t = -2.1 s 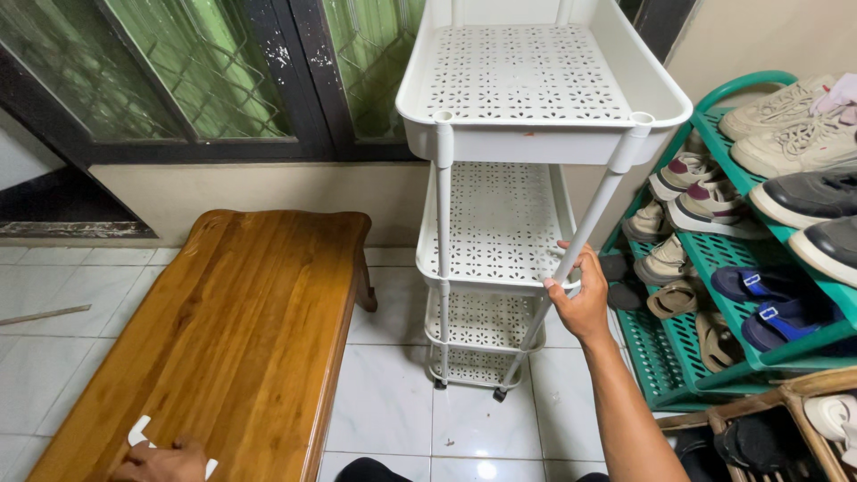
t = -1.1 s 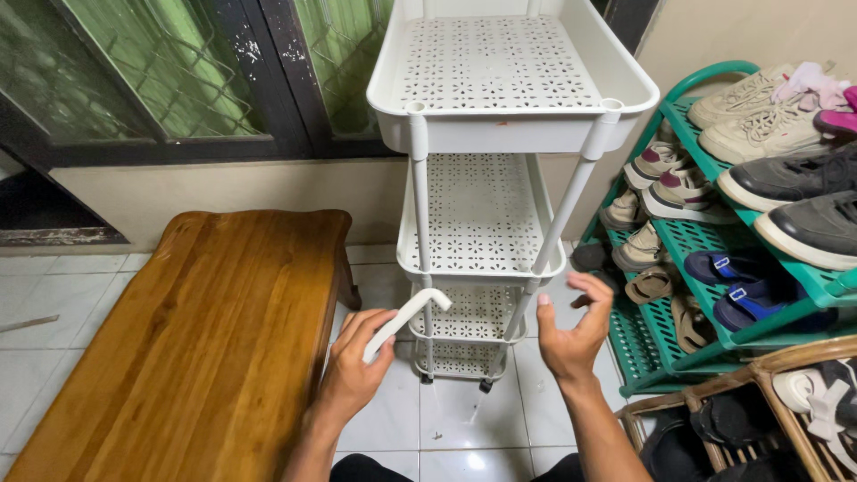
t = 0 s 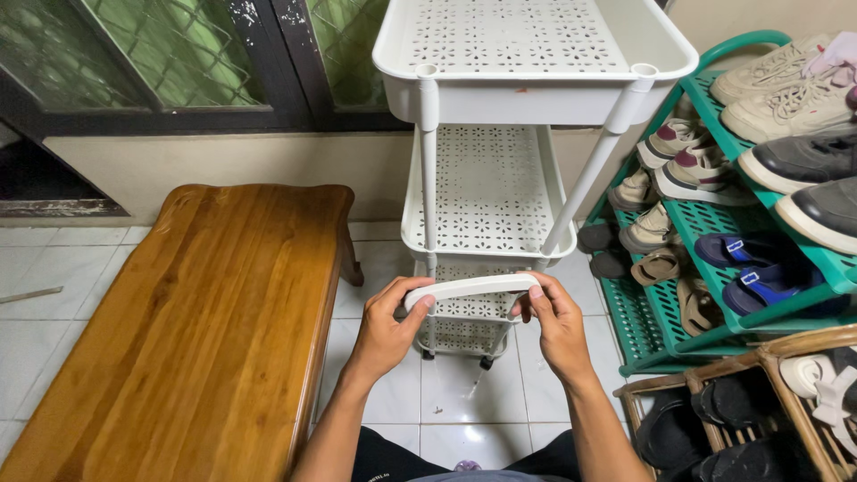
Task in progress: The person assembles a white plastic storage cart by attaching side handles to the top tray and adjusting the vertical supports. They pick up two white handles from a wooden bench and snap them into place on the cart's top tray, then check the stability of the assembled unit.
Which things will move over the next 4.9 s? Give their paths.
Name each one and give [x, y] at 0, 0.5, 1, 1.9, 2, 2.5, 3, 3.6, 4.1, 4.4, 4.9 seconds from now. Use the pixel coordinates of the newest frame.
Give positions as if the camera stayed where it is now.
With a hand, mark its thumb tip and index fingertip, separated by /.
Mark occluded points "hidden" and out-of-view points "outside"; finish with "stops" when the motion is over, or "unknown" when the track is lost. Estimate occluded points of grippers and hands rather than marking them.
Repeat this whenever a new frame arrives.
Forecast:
white plastic cart handle: [471, 284] [471, 279] [474, 273] [478, 277] [479, 277] [479, 271] [527, 172] [559, 7] stops
left hand: [431, 298]/[431, 282] [430, 290]/[426, 269] [423, 283]/[423, 261] [420, 288]/[424, 269] [421, 289]/[424, 268] [419, 284]/[422, 267] [431, 187]/[430, 153] [442, 40]/outside [443, 44]/outside [442, 46]/[446, 1] [447, 73]/outside
right hand: [533, 289]/[517, 275] [527, 290]/[521, 271] [532, 284]/[525, 265] [535, 285]/[530, 266] [536, 285]/[531, 264] [542, 283]/[535, 264] [617, 196]/[617, 162] [664, 30]/[672, 0] [669, 32]/[679, 4] [679, 47]/[684, 4] [642, 79]/outside

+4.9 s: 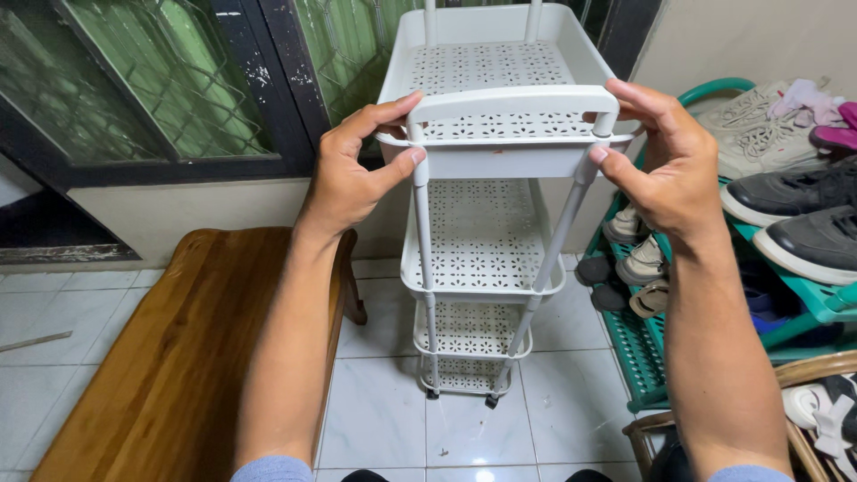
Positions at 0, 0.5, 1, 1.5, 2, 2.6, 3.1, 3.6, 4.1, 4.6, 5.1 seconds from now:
left hand: [422, 155]/[417, 94] [421, 156]/[416, 97] [421, 160]/[415, 97] [424, 160]/[419, 102] [424, 160]/[419, 102] [427, 159]/[420, 103] [427, 159]/[420, 103] [427, 157]/[419, 102] [424, 155]/[417, 102] [424, 163]/[405, 101] [432, 289]/[412, 267]
right hand: [591, 154]/[613, 92] [584, 160]/[613, 93] [585, 159]/[615, 99] [590, 156]/[619, 104] [590, 152]/[620, 104] [593, 150]/[620, 103] [591, 150]/[618, 104] [592, 148]/[621, 108] [590, 150]/[617, 108] [587, 158]/[619, 101] [550, 240]/[564, 219]

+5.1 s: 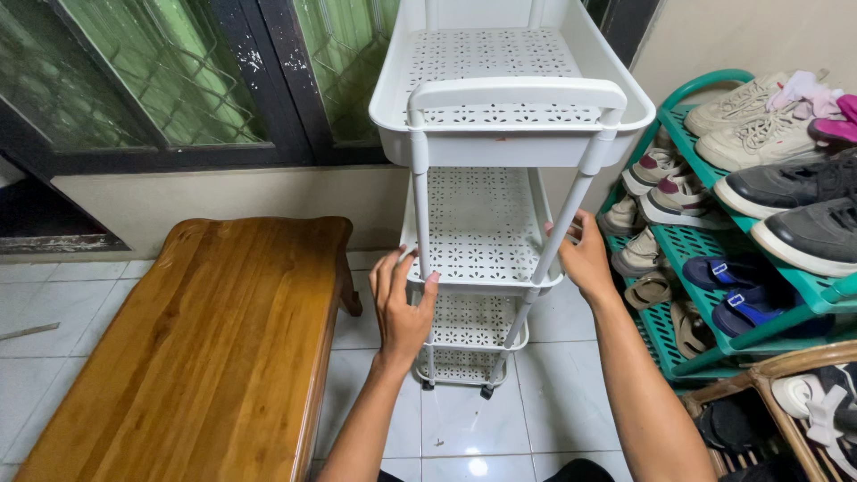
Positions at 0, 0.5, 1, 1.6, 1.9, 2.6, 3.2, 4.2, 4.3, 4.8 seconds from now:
white plastic cart handle: [517, 91] [509, 95] [456, 86] [419, 67] [419, 66] [380, 70] [345, 31] [355, 31] [351, 30] [350, 37]
left hand: [434, 277]/[414, 255] [424, 276]/[410, 258] [403, 248]/[393, 226] [398, 239]/[380, 220] [476, 297]/[455, 270] [458, 302]/[433, 277] [405, 270]/[386, 233] [405, 247]/[386, 218] [401, 245]/[386, 216] [393, 243]/[384, 211]
right hand: [550, 230]/[564, 209] [554, 245]/[544, 249] [535, 272]/[529, 270] [517, 283]/[518, 256] [537, 253]/[547, 221] [523, 259]/[542, 237] [493, 271]/[506, 250] [593, 231]/[601, 215] [591, 235]/[600, 220] [588, 247]/[598, 232]

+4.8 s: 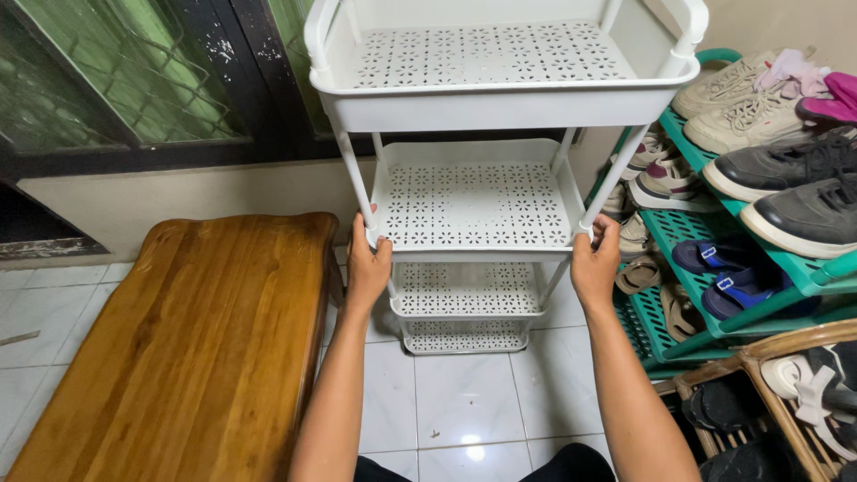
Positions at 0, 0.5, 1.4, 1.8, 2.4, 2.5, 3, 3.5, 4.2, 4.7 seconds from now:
white plastic cart handle: [320, 16] [324, 11] [324, 11] [324, 11] outside outside outside outside [315, 42] [315, 42]
left hand: [380, 238]/[369, 204] [386, 242]/[370, 210] [387, 204]/[334, 164] [390, 136]/[352, 73] [391, 131]/[358, 77] [397, 129]/[338, 59] [342, 51]/[326, 18] [328, 66]/[318, 32] [370, 150]/[373, 179] [378, 163]/[371, 183]
right hand: [581, 233]/[591, 218] [583, 228]/[591, 214] [606, 189]/[647, 164] [581, 122]/[660, 51] [592, 108]/[664, 74] [591, 108]/[663, 74] [592, 109]/[662, 77] [596, 109]/[667, 73] [610, 125]/[608, 138] [613, 130]/[608, 155]

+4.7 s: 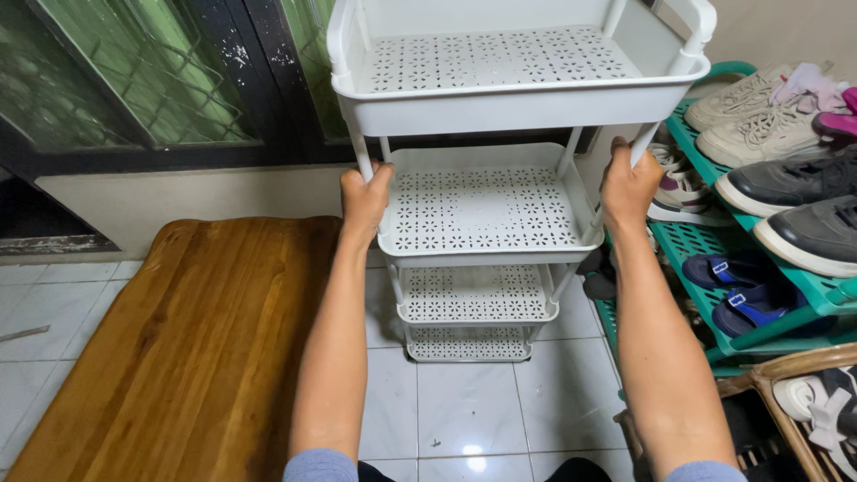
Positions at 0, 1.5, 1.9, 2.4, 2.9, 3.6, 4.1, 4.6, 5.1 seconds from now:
left hand: [390, 168]/[382, 187] [408, 255]/[398, 244] [404, 253]/[399, 249] [402, 251]/[396, 248] [404, 255]/[400, 250] [413, 319]/[402, 301] [407, 321]/[406, 310] stops
right hand: [623, 139]/[618, 164] [560, 248]/[578, 233] [564, 251]/[562, 251] [558, 246]/[570, 242] [565, 253]/[563, 249] [565, 255]/[559, 248] [547, 328]/[564, 305] [543, 322]/[545, 304] [545, 318]/[550, 315]

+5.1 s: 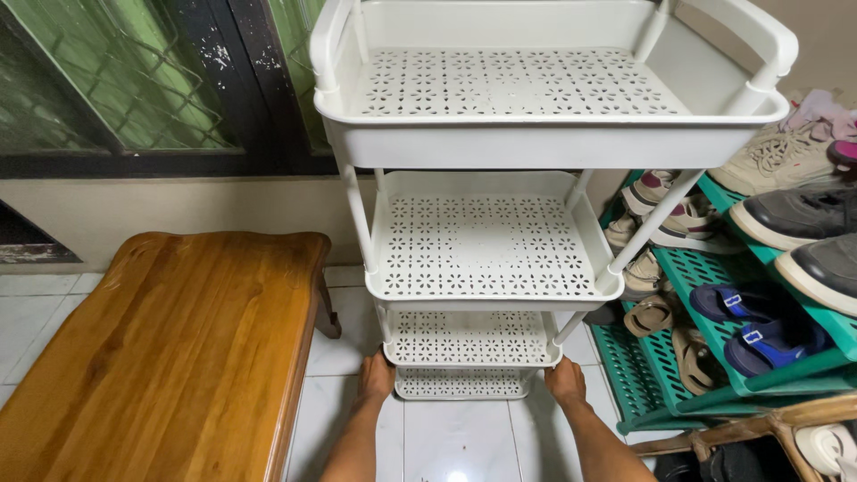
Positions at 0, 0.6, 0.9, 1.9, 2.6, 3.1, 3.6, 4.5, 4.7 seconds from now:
white four-tier plastic storage cart: [486, 244] [484, 253] [481, 241] [488, 247] [490, 242] [503, 248] [502, 251] [493, 251] [500, 247]
white plastic cart handle: [329, 23] [329, 23] [329, 23] [329, 23] [329, 23] outside outside outside [429, 5]
left hand: [393, 359]/[391, 346] [394, 366]/[393, 354] [350, 325]/[347, 314] [397, 199]/[376, 201] [427, 211]/[353, 178] [467, 176]/[399, 104] [415, 89]/[377, 46] [543, 283]/[518, 288] [498, 252]/[484, 275]
right hand: [544, 359]/[550, 354] [542, 370]/[546, 352] [598, 306]/[599, 298] [623, 203]/[632, 219] [639, 194]/[635, 221] [667, 257]/[632, 258] [560, 310]/[538, 306] [686, 230]/[634, 255] [651, 238]/[608, 265]

